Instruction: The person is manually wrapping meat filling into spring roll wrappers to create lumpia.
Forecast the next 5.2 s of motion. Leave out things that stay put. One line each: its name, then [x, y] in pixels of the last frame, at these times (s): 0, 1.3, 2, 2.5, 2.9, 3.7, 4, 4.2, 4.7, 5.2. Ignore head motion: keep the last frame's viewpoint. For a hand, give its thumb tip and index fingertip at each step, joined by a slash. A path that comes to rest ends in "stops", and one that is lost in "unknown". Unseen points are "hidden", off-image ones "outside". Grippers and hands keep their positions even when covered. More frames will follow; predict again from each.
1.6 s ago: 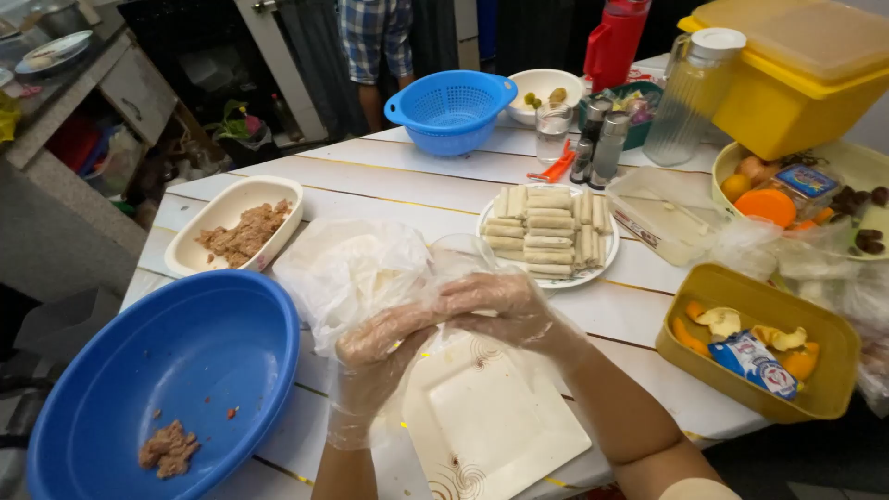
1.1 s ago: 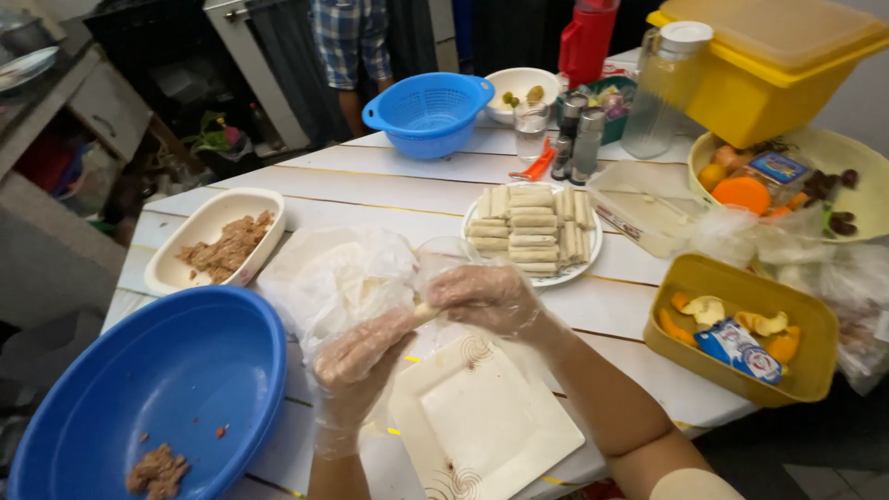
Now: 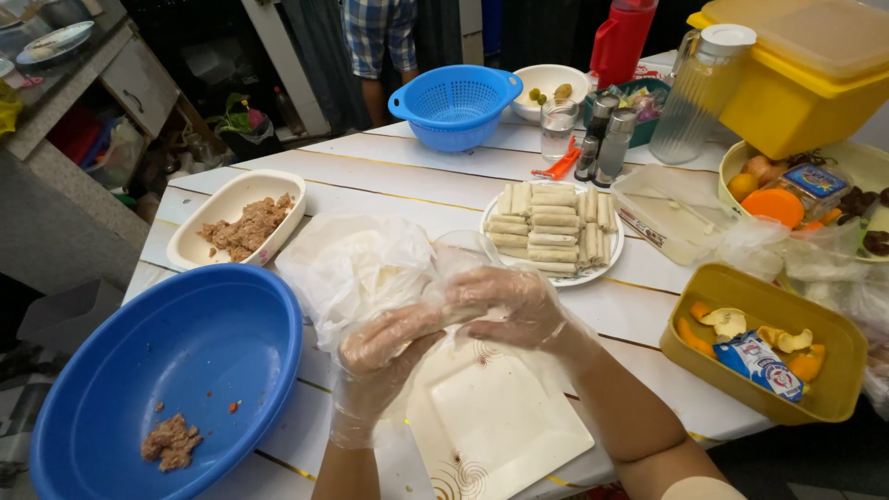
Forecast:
left hand: [440, 332]/[438, 318] [437, 323]/[435, 318] [430, 323]/[423, 316] [426, 327]/[411, 311] [439, 334]/[424, 312] [443, 337]/[432, 312] [431, 328]/[419, 311] [443, 329]/[432, 305] [442, 328]/[436, 310] [448, 335]/[445, 317]
right hand: [463, 335]/[458, 296] [458, 321]/[466, 284] [472, 316]/[462, 311] [471, 320]/[467, 315] [458, 324]/[457, 309] [461, 324]/[459, 301] [468, 310]/[472, 299] [460, 315]/[467, 294] [456, 321]/[460, 300] [465, 324]/[460, 311]

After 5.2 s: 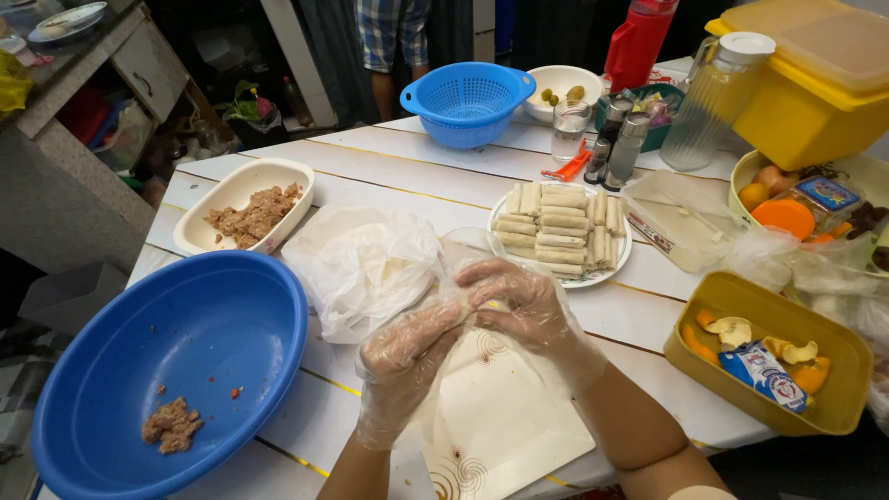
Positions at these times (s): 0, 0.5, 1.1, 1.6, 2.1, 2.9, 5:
rolled lumpia: [458, 308] [437, 327] [444, 315] [455, 318] [456, 314] [451, 310] hidden
left hand: [459, 329]/[457, 311] [453, 319]/[439, 312] [449, 336]/[435, 298] [425, 331]/[430, 316] [406, 331]/[422, 311] [437, 336]/[433, 296] [204, 380]/[158, 372]
right hand: [476, 319]/[472, 306] [467, 323]/[467, 303] [482, 320]/[477, 306] [489, 318]/[485, 296] [487, 314]/[481, 295] [481, 314]/[473, 295] [422, 266]/[416, 266]

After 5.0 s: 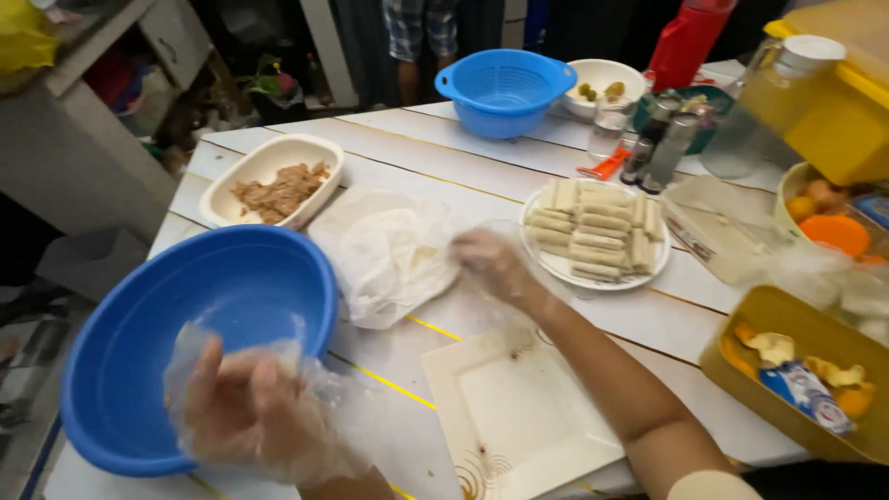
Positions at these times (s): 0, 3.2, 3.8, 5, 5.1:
left hand: [264, 360]/[218, 348] [235, 337]/[224, 315] [223, 337]/[216, 306] [245, 314]/[246, 289] [264, 302]/[259, 275]
right hand: [463, 256]/[457, 256] [394, 203]/[390, 209] [410, 267]/[407, 269] [406, 242]/[411, 245] [403, 228]/[405, 232]

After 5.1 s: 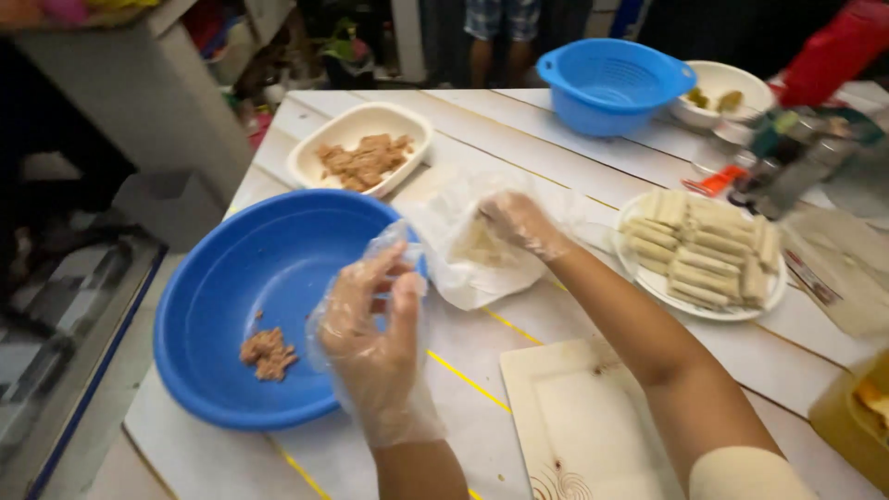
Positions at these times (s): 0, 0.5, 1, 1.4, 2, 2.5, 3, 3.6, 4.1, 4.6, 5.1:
thin spring roll wrapper: hidden [478, 233] [500, 221] [498, 194] [609, 336] [607, 418] [636, 422] [631, 418] [640, 420] [636, 419] [613, 409]
thin spring roll wrapper: hidden hidden hidden hidden [592, 325] [588, 412] [610, 414] [599, 418] [605, 415] [596, 416] [580, 409]
left hand: [403, 281]/[403, 252] [448, 262]/[454, 246] [495, 256]/[479, 253] [490, 254]/[472, 234] [554, 307]/[572, 253] [557, 450]/[543, 389] [587, 460]/[576, 400] [608, 460]/[565, 392] [614, 475]/[591, 414] [615, 467]/[578, 405] [593, 453]/[559, 397]
right hand: [488, 217]/[489, 221] [489, 198]/[485, 198] [495, 179]/[489, 172] [528, 125]/[515, 112] [687, 267]/[693, 250] [615, 453]/[621, 430] [596, 487]/[600, 440] [616, 451]/[607, 449] [609, 469]/[608, 422] [610, 458]/[608, 422] [606, 455]/[609, 422]

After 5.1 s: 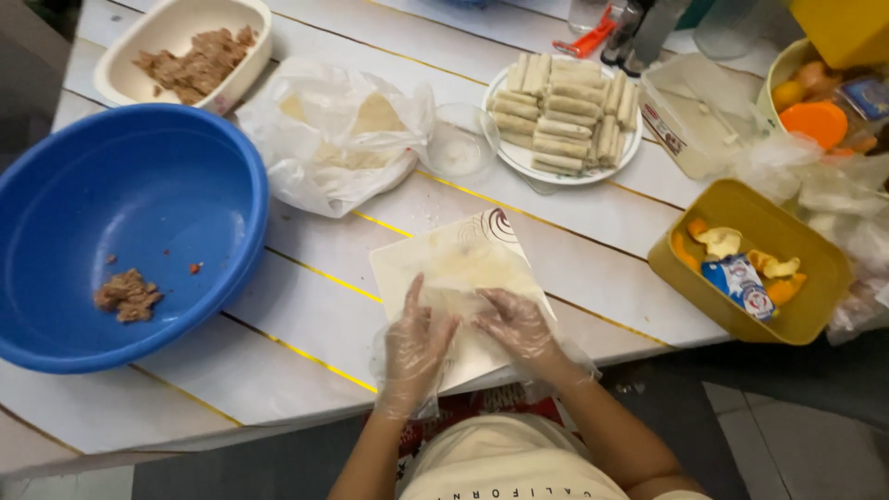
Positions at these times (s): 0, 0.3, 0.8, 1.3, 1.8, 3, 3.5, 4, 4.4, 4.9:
thin spring roll wrapper: [472, 278] [510, 276] [551, 241] [542, 246] [534, 234] [430, 219] [441, 285] [449, 231] [440, 274] [387, 280]
thin spring roll wrapper: [456, 285] [447, 265] [410, 160] [340, 102] [319, 95] stops
left hand: [451, 319]/[420, 276] [429, 303]/[420, 267] [341, 161]/[348, 126] [257, 38]/[250, 45] [300, 56]/outside [387, 198]/[386, 187] [434, 248]/[431, 230] [402, 232]/[400, 244] [382, 308]/[379, 287] [223, 349]/[178, 368]
right hand: [469, 319]/[473, 290] [549, 258]/[553, 243] [578, 228]/[582, 220] [561, 247]/[560, 233] [546, 243]/[551, 236] [476, 177]/[469, 164] [454, 236]/[442, 215] [510, 186]/[493, 187] [528, 259]/[514, 260] [239, 252]/[229, 255]

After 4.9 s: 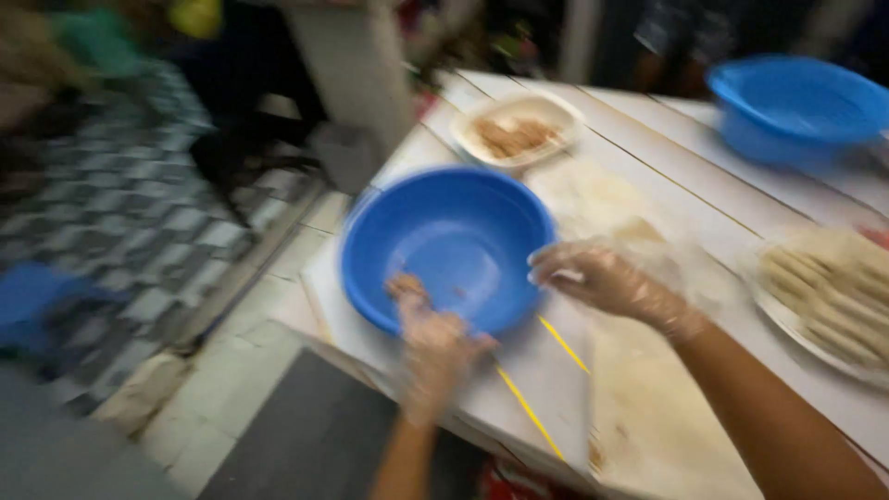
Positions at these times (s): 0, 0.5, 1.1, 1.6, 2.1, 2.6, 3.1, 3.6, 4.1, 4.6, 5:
thin spring roll wrapper: [660, 403] [660, 403] [660, 403] [660, 403] [660, 403] [660, 403] [660, 403] [660, 403] [660, 403] [681, 392] [676, 397]
small portion of meat filling: hidden hidden hidden [422, 304] [426, 304] [424, 303] [424, 270] [493, 251] [684, 384] [682, 438] [682, 438]
left hand: [497, 342]/[455, 337] [506, 383]/[463, 382] [505, 376]/[464, 387] [505, 376]/[464, 382] [506, 377]/[464, 384] [511, 380]/[464, 387] [508, 383]/[464, 384] [498, 378]/[460, 371] [536, 374]/[521, 351] [616, 386]/[606, 363] [591, 372]/[581, 372]
right hand: [546, 283]/[539, 281] [411, 312]/[408, 317] [418, 314]/[402, 312] [425, 317]/[415, 299] [430, 300]/[430, 304] [424, 302]/[430, 299] [418, 272]/[417, 275] [489, 256]/[479, 243] [669, 380]/[667, 346] [746, 419]/[756, 392] [735, 416]/[740, 400]

